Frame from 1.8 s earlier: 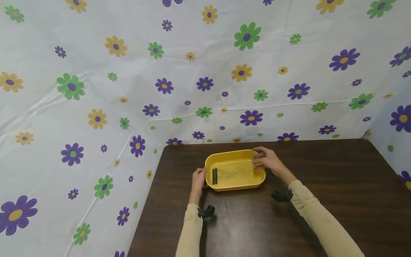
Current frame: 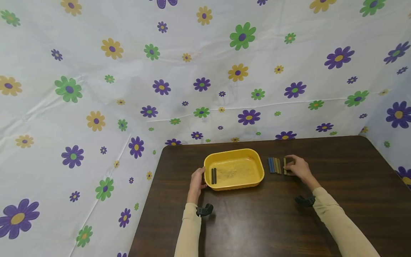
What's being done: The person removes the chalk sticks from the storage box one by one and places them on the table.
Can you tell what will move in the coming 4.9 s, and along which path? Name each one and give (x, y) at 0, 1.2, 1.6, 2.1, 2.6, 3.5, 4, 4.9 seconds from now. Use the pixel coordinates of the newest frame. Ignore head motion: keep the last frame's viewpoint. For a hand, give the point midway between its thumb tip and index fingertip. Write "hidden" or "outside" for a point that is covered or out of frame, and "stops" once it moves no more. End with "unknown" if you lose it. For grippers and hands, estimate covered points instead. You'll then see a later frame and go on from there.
right hand: (287, 163) (283, 166) (286, 161) (281, 154) (256, 157) (226, 169) (223, 170) (215, 171)

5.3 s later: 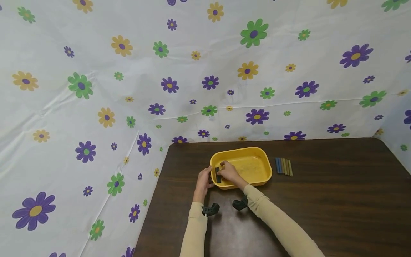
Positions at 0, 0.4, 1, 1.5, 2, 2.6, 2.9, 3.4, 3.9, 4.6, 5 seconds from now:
dark green chalk stick: (220, 175) (219, 176) (218, 176) (219, 175) (221, 170) (235, 161) (245, 158) (257, 155) (274, 159) (290, 166) (295, 167)
right hand: (218, 171) (216, 172) (217, 175) (217, 173) (221, 169) (235, 158) (246, 155) (259, 150) (277, 149) (294, 156) (299, 161)

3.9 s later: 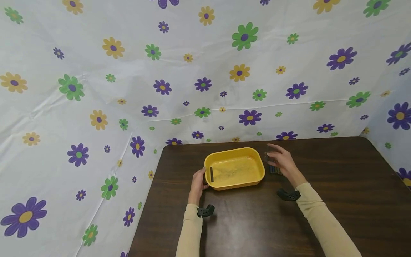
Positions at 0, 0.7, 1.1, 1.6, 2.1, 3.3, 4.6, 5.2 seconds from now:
dark green chalk stick: (266, 159) (282, 165) (287, 166) (285, 167) (285, 167) hidden (284, 167) (284, 167)
right hand: (269, 149) (286, 156) (291, 161) (288, 163) (288, 163) (271, 156) (225, 171) (218, 171)

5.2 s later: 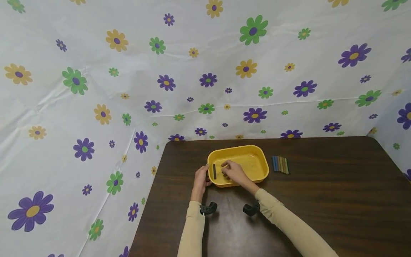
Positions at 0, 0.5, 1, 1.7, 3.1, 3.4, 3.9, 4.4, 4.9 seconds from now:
dark green chalk stick: (215, 171) (215, 171) (215, 171) (213, 172) (212, 171) (215, 167) (232, 156) (244, 154) (257, 154)
right hand: (222, 169) (219, 169) (216, 169) (213, 169) (212, 170) (215, 165) (232, 153) (245, 151) (258, 150)

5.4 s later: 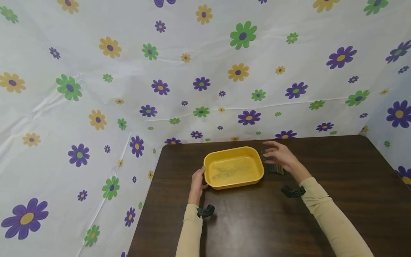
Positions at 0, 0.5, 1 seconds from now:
dark green chalk stick: (263, 156) (281, 162) (286, 165)
right hand: (265, 149) (283, 153) (289, 161)

